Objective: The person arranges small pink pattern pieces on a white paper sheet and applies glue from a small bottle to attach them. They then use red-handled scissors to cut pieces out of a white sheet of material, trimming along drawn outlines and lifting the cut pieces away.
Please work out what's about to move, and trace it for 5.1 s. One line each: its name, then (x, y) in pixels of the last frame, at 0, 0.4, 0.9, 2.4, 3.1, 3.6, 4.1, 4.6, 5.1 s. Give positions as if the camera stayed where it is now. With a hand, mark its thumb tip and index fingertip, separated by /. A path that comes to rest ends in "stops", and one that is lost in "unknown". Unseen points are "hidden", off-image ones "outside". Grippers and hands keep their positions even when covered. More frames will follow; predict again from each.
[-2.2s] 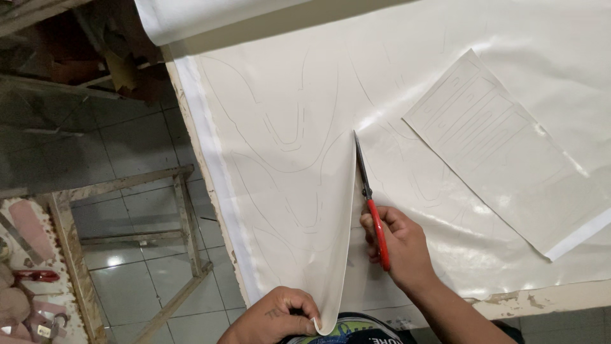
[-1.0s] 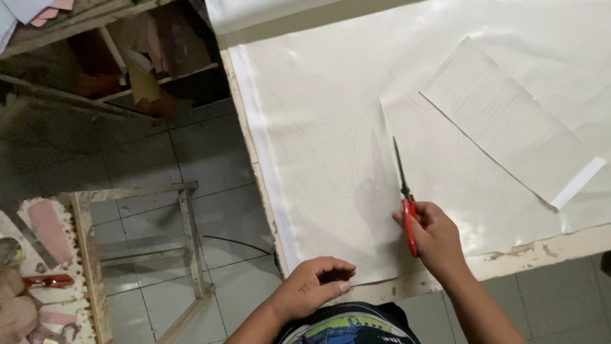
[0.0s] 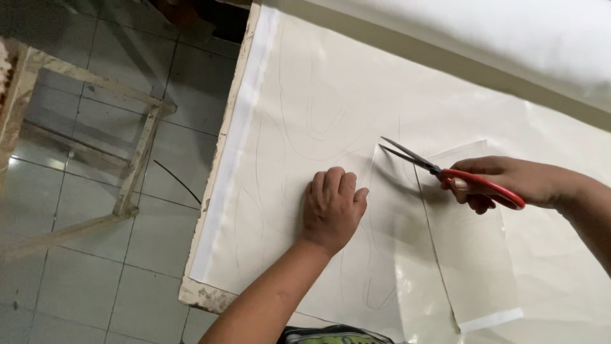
red-handled scissors: (447, 174) (440, 150) (435, 139) (415, 135) (408, 138) (390, 155) (363, 181) (350, 194) (337, 202)
white curved-edge piece with drawn outlines: (282, 205) (282, 205) (277, 207) (267, 204) (261, 207) (258, 212) (252, 220) (253, 217) (252, 214)
left hand: (363, 192)/(352, 181) (367, 174)/(360, 163) (360, 165)/(362, 161) (363, 166)/(361, 178) (365, 170)/(358, 181) (358, 194)/(348, 192) (328, 215)/(326, 218) (316, 234)/(315, 234) (302, 246)/(305, 248)
right hand: (441, 181)/(448, 191) (444, 160)/(447, 156) (448, 151)/(447, 141) (432, 146)/(421, 127) (422, 150)/(417, 134) (394, 161)/(393, 150) (366, 192)/(373, 192) (349, 209)/(356, 206) (334, 213)/(336, 220)

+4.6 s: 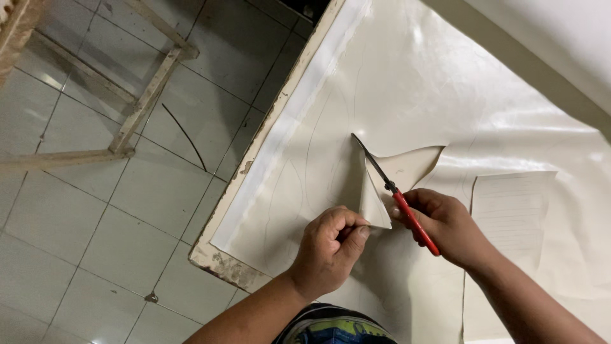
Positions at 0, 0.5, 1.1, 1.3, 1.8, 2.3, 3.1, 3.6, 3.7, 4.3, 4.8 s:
red-handled scissors: (396, 194) (381, 199) (368, 193) (368, 194) (369, 179) (373, 134) (437, 245) (388, 295) (390, 303) (411, 329) (536, 335)
white curved-edge piece with drawn outlines: (301, 196) (299, 192) (296, 189) (296, 190) (298, 186) (294, 182) (314, 190) (320, 192) (320, 197) (306, 221) outside
left hand: (365, 230)/(363, 230) (348, 239)/(348, 241) (337, 245)/(337, 246) (338, 248)/(338, 247) (333, 253)/(333, 253) (321, 265)/(320, 263) (247, 215)/(214, 190) (235, 219)/(235, 212) (251, 235)/(253, 228) (248, 269)/(253, 255) outside
right hand: (395, 210)/(396, 207) (379, 210)/(373, 217) (364, 203)/(357, 210) (363, 204)/(355, 211) (366, 187)/(358, 198) (369, 143)/(368, 156) (427, 264)/(442, 256) (381, 316)/(395, 302) (378, 324)/(392, 311) (396, 341)/(421, 341) (520, 336)/outside

